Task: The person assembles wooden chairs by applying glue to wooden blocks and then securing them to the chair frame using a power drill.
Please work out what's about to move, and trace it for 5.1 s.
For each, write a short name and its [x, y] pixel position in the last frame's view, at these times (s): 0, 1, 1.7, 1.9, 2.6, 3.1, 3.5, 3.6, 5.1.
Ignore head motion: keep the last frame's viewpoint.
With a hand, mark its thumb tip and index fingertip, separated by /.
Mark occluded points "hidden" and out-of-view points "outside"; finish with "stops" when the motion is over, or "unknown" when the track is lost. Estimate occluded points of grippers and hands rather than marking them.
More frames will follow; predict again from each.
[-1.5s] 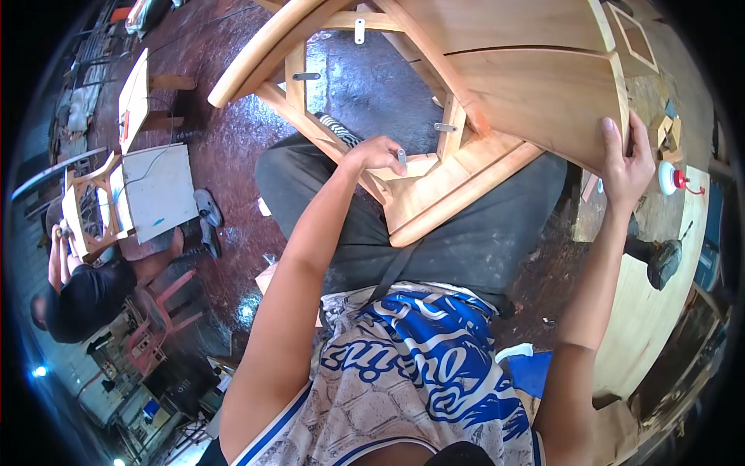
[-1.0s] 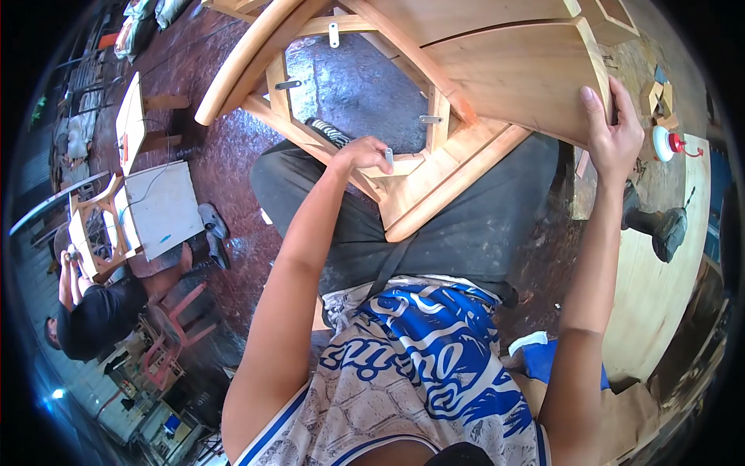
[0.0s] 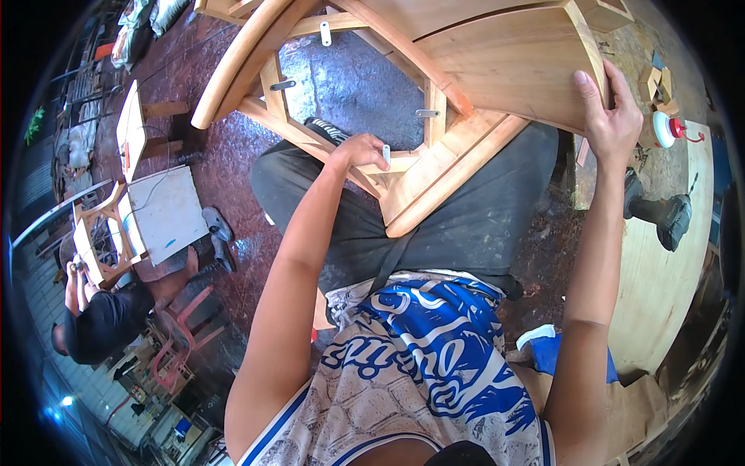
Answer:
wooden chair frame: [440, 77] [427, 77] [422, 73] [421, 69] [429, 57] [434, 61] [435, 63] [436, 63] [436, 71]
left hand: [385, 170]/[383, 161] [389, 168]/[389, 157] [389, 169]/[390, 158] [390, 168]/[390, 157] [391, 169]/[391, 157] [392, 170]/[391, 158] [390, 171]/[389, 160] [392, 173]/[390, 161] [353, 165]/[357, 157]
right hand: [579, 71]/[598, 59] [591, 68]/[603, 58] [591, 67]/[601, 55] [597, 71]/[605, 59] [427, 148]/[425, 146] [427, 153]/[426, 151] [427, 153]/[426, 152] [427, 155]/[427, 154] [420, 146]/[422, 148]

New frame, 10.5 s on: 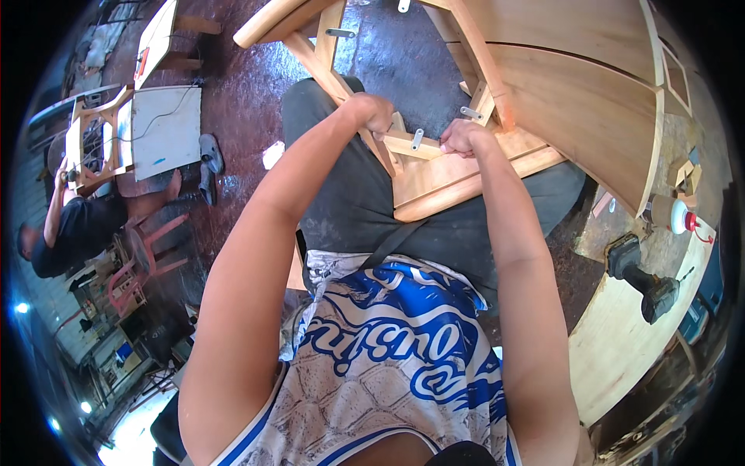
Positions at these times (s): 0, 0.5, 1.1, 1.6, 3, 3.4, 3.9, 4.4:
wooden block with metal tab: [413, 147] [414, 146] [416, 149] [436, 153] [414, 150] stops
left hand: [375, 140]/[381, 129] [378, 141]/[382, 133] [381, 143]/[383, 133] [423, 163]/[432, 135] [402, 145]/[405, 138] stops

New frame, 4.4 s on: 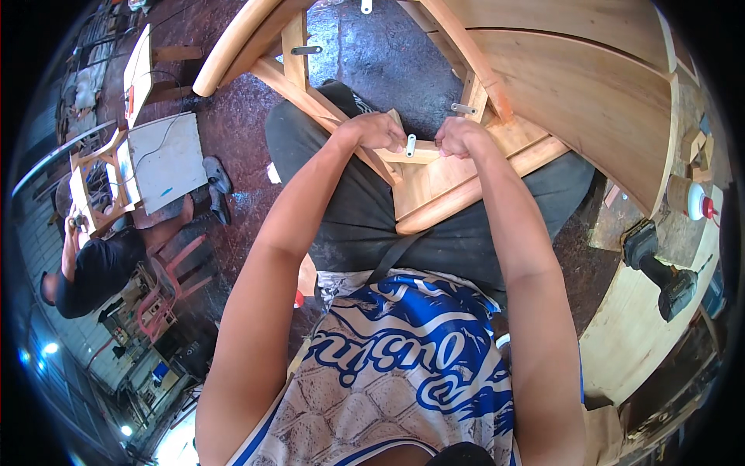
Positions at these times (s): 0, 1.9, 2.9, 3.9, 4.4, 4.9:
wooden chair frame: [482, 72] [479, 45] [477, 46] [473, 59] [483, 71] [471, 56]
wooden block with metal tab: [411, 154] [429, 149] [428, 149] [412, 144] [408, 142] [415, 145]
left hand: [398, 151]/[403, 142] [424, 151]/[408, 140] [422, 151]/[407, 141] [411, 144]/[394, 133] [409, 143]/[386, 133] [408, 145]/[394, 134]
right hand: [446, 151]/[446, 152] [451, 146]/[449, 136] [449, 146]/[445, 137] [477, 128]/[467, 117] [480, 126]/[469, 107] [648, 273]/[654, 283]

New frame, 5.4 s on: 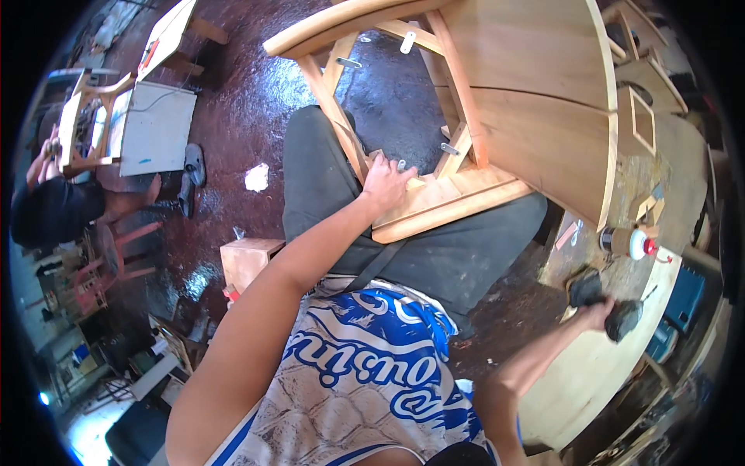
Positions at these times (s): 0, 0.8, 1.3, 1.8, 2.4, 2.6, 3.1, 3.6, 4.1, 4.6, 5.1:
wooden chair frame: [468, 105] [470, 90] [474, 95] [472, 94] [476, 92] [476, 93] [479, 96] [477, 96] [484, 103] stops
cordless power drill: [607, 306] [469, 147] [468, 142] [462, 140] [465, 138] [463, 136] [462, 136] [461, 134] stops
left hand: [405, 186]/[415, 167] [437, 221]/[407, 176] [435, 228]/[408, 181] [436, 227]/[409, 181] [432, 232]/[410, 184] [431, 233]/[410, 184] [432, 234]/[410, 183] [416, 192]/[415, 172] [410, 195]/[407, 184] stops
right hand: [614, 299]/[617, 304] [456, 151]/[467, 154] [466, 156]/[473, 155] [464, 154]/[469, 153] [467, 154]/[470, 156] [466, 156]/[468, 157] [466, 155]/[469, 155] [464, 152]/[465, 153] stops

